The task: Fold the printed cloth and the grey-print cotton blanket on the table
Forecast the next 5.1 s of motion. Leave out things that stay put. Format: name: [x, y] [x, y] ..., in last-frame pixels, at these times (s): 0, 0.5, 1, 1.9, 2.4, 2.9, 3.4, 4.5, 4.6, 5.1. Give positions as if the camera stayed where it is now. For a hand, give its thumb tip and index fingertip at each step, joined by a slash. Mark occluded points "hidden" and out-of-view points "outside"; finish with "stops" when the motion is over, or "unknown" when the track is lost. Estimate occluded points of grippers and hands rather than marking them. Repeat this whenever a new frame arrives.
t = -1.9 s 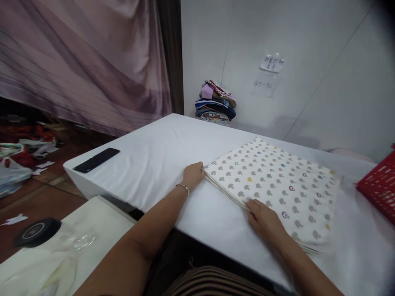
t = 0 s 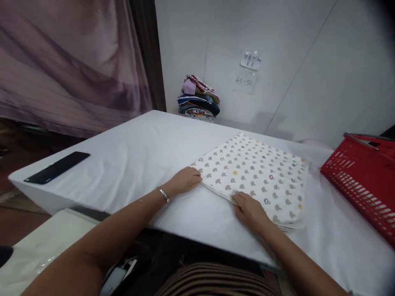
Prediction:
left hand: [200, 181]/[201, 184] [207, 180]/[208, 183] [207, 178]/[208, 179] [210, 168]/[210, 170] [205, 174]/[207, 176] [211, 170]/[212, 171] [208, 180]/[211, 178] [205, 179]/[213, 179] [204, 178]/[212, 177] [202, 180]/[210, 180]
right hand: [238, 205]/[231, 200] [233, 203]/[231, 200] [234, 200]/[232, 204] [241, 190]/[238, 192] [238, 194]/[235, 196] [242, 187]/[240, 190] [237, 197]/[235, 200] [240, 202]/[234, 204] [240, 201]/[234, 202] [240, 205]/[230, 201]

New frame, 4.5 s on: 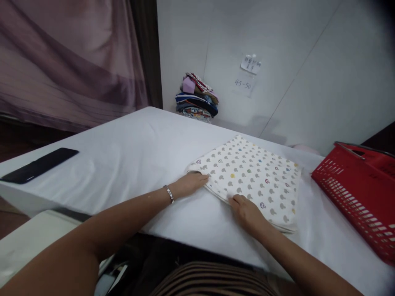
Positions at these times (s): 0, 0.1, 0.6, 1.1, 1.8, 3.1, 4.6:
left hand: [203, 182]/[211, 182] [202, 181]/[209, 180] [200, 183]/[207, 183] [193, 176]/[201, 173] [183, 177]/[194, 176] [178, 170]/[179, 171] [191, 177]/[194, 180]
right hand: [237, 206]/[231, 207] [238, 205]/[231, 205] [237, 209]/[227, 205] [239, 208]/[231, 209] [233, 212]/[224, 211] [232, 213]/[222, 211] [234, 209]/[222, 204]

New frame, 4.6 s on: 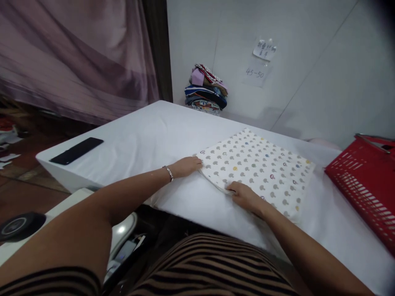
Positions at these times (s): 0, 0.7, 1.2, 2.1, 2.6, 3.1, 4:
white mushroom-print cotton blanket: [256, 169] [248, 166] [245, 167] [254, 166] [253, 168] [253, 168] [256, 170]
left hand: [198, 165]/[201, 169] [207, 176]/[212, 177] [205, 174]/[210, 175] [243, 201]/[249, 204] [250, 208]/[258, 208] [250, 212]/[252, 213] [230, 197]/[232, 198]
right hand: [237, 195]/[226, 191] [223, 198]/[222, 197] [225, 196]/[225, 193] [280, 229]/[272, 215] [282, 230]/[275, 218] [273, 228]/[266, 218] [272, 230]/[258, 217]

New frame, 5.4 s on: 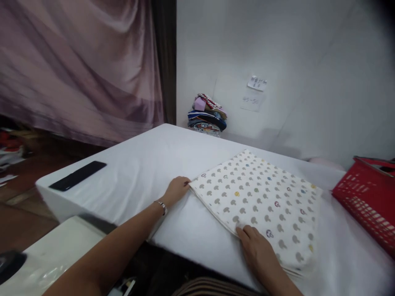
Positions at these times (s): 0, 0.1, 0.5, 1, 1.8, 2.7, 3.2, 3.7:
white mushroom-print cotton blanket: [261, 198] [260, 196] [256, 193] [250, 189] [254, 190] [251, 191] stops
left hand: [188, 185]/[191, 185] [186, 185]/[188, 185] [185, 183]/[186, 184] [189, 191]/[197, 188] [273, 262]/[280, 262] [275, 263]/[280, 267] [285, 270]/[286, 266] [285, 257]/[280, 254]
right hand: [248, 241]/[236, 232] [247, 240]/[236, 233] [243, 240]/[236, 231] [247, 249]/[243, 235] [306, 272]/[294, 261] [318, 225]/[313, 213] [313, 198]/[312, 199] [311, 195]/[322, 194]

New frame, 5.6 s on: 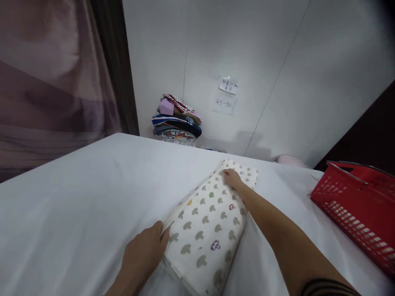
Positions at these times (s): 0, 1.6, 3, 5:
white mushroom-print cotton blanket: [210, 218] [202, 219] [216, 229] [199, 222]
left hand: [167, 229]/[162, 240] [131, 224]/[116, 219] [104, 261]/[103, 250] [150, 194]/[138, 201]
right hand: [225, 175]/[223, 171] [276, 222]/[274, 214] unknown

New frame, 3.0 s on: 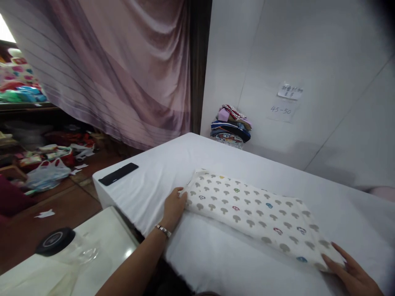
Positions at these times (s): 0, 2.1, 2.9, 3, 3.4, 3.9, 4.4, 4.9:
white mushroom-print cotton blanket: [250, 210] [236, 202] [235, 203] [236, 203] [237, 203] [238, 203] [234, 199] [237, 200]
left hand: [185, 192]/[184, 188] [208, 169]/[200, 172] [203, 170]/[197, 175] [203, 169]/[197, 175] [205, 170]/[200, 170] [217, 184]/[215, 174] [228, 212]/[232, 198] [228, 218]/[236, 213]

